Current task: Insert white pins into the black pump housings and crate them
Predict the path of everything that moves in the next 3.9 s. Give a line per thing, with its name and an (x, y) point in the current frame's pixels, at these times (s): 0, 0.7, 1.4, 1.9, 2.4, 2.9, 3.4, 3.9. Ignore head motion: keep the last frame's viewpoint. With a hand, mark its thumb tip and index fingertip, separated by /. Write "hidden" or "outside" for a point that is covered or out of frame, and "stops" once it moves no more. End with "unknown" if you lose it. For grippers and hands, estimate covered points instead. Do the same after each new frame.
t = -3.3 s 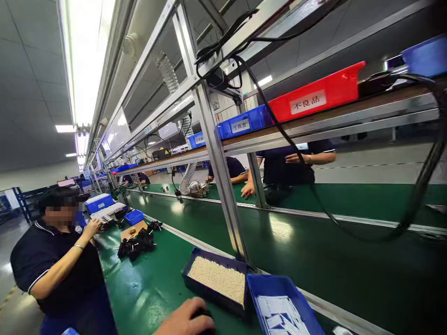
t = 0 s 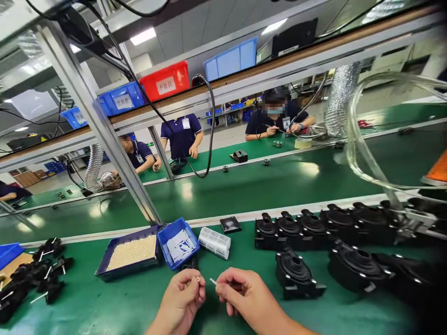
black pump housing cover: (190, 266) (190, 266) (190, 266) (190, 266) (191, 277) (208, 289) (200, 281) (207, 290)
white pin: (214, 282) (209, 281) (209, 286) (210, 292) (214, 282) (221, 269) (213, 282) (215, 293)
small cream washer: (198, 279) (201, 281) (201, 286) (205, 290) (212, 278) (219, 265) (210, 280) (212, 292)
left hand: (200, 281)/(201, 283) (200, 285)/(196, 269) (203, 286)/(206, 288) (206, 290)/(209, 291) (199, 290)/(198, 268) (206, 301)/(205, 279) (195, 277)/(198, 266) (206, 292)/(206, 281)
right hand: (212, 285)/(215, 294) (215, 283)/(211, 292) (215, 289)/(211, 295) (214, 294)/(210, 297) (213, 285)/(213, 292) (221, 271)/(218, 280) (216, 285)/(211, 292) (226, 302)/(225, 309)

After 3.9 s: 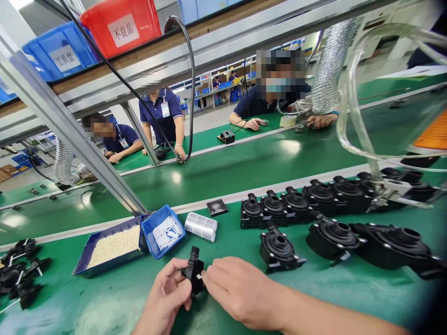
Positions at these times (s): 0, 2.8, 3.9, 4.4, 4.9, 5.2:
black pump housing cover: hidden outside hidden outside (174, 306) (174, 306)
black pump housing cover: hidden outside hidden outside (158, 284) (158, 284)
left hand: (190, 280)/(191, 266) outside unknown

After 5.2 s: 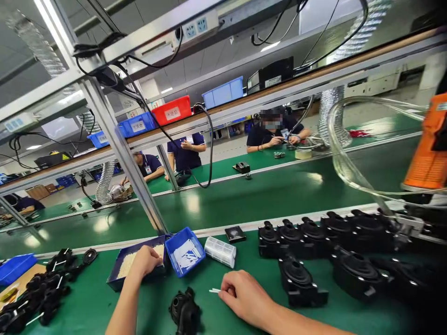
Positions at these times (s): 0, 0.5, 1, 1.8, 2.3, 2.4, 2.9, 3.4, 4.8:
black pump housing cover: (187, 317) (187, 317) (187, 317) (187, 317) (187, 317) (187, 317) (187, 317) (211, 333) (211, 285)
white pin: (217, 289) (213, 283) (214, 277) (214, 281) (214, 282) (214, 284) (215, 291) (222, 265) (216, 289)
small cream washer: hidden hidden (208, 281) (207, 279) (205, 282) (206, 284) (213, 291) (219, 262) (214, 288)
left hand: (164, 257)/(158, 264) (162, 257)/(158, 263) (212, 285)/(209, 286) (211, 279)/(208, 280) (209, 285)/(208, 284) (210, 285)/(209, 285) (215, 292)/(218, 294) outside/(222, 331) (206, 296)/(206, 274)
right hand: (224, 292)/(225, 299) (218, 284)/(223, 295) (218, 276)/(221, 288) (220, 278)/(227, 297) (219, 279)/(228, 299) (218, 280)/(227, 299) (216, 291)/(219, 302) (222, 263)/(225, 276) (219, 290)/(223, 303)

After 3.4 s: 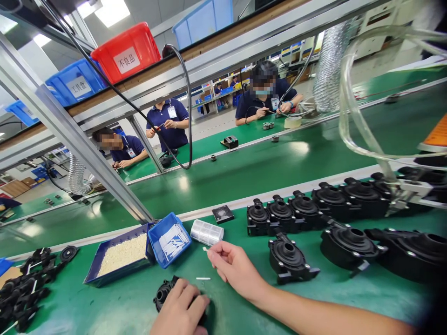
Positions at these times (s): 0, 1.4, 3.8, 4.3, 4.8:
black pump housing cover: (199, 315) (195, 277) (55, 289) hidden hidden
white pin: (207, 251) (202, 278) hidden hidden hidden
small cream washer: (205, 248) (199, 277) hidden hidden hidden
left hand: (199, 330)/(211, 309) (189, 291)/(190, 264) (32, 288)/(41, 284) unknown
right hand: (207, 251)/(211, 261) (204, 279)/(209, 292) unknown

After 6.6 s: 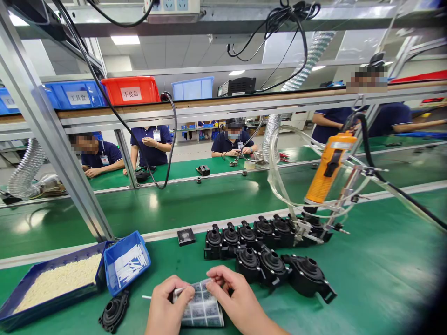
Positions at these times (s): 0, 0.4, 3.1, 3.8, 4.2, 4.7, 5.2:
curled sheet of silver labels: (200, 304) (200, 308) (187, 267) (184, 259) stops
assembled black pump: (248, 262) (248, 262) (248, 262) (207, 302) (197, 292) stops
small silver label: hidden hidden hidden (211, 270) (204, 315) (202, 320) (201, 319)
small silver label: hidden hidden hidden (223, 237) (210, 246) (207, 250) (204, 253)
left hand: (194, 285)/(190, 299) (195, 287)/(192, 290) (208, 306)/(206, 276) outside/(204, 286) (213, 322)/(197, 280) stops
right hand: (207, 281)/(207, 285) (210, 292)/(204, 271) (242, 272)/(242, 247) (225, 272)/(227, 246) (211, 303)/(216, 256) (213, 314)/(212, 262) (214, 318)/(207, 271)

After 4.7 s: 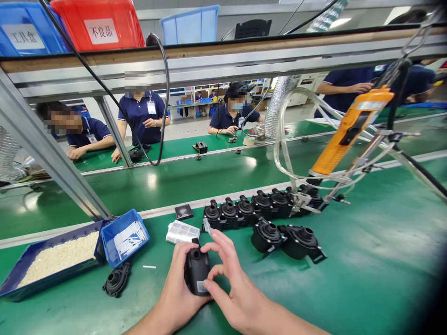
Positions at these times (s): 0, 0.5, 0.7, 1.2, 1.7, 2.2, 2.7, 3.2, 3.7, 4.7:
assembled black pump: (198, 271) (197, 271) (196, 270) (202, 282) (218, 319) stops
assembled black pump: (267, 236) (267, 236) (267, 236) (267, 236) (267, 233) (221, 261) (201, 264) (198, 257) (197, 257) (214, 256)
small silver label: (207, 225) (204, 228) (193, 279) (199, 236) (274, 193) (222, 229) (210, 220) (209, 224) (207, 226) (207, 219)
left hand: (212, 285)/(199, 250) (210, 284)/(200, 251) (209, 285)/(198, 250) outside/(204, 270) (207, 308)/(213, 267) (198, 274)/(195, 239) (206, 282)/(195, 236) (194, 256)/(188, 227) (196, 256)/(189, 228) (203, 280)/(196, 240)
right hand: (212, 280)/(212, 236) (213, 283)/(207, 246) (215, 285)/(199, 276) (206, 311)/(203, 241) (254, 225)/(277, 197) (231, 268)/(223, 237) (220, 256)/(213, 227) (210, 254)/(212, 229) (204, 260)/(208, 230) (219, 276)/(210, 221)

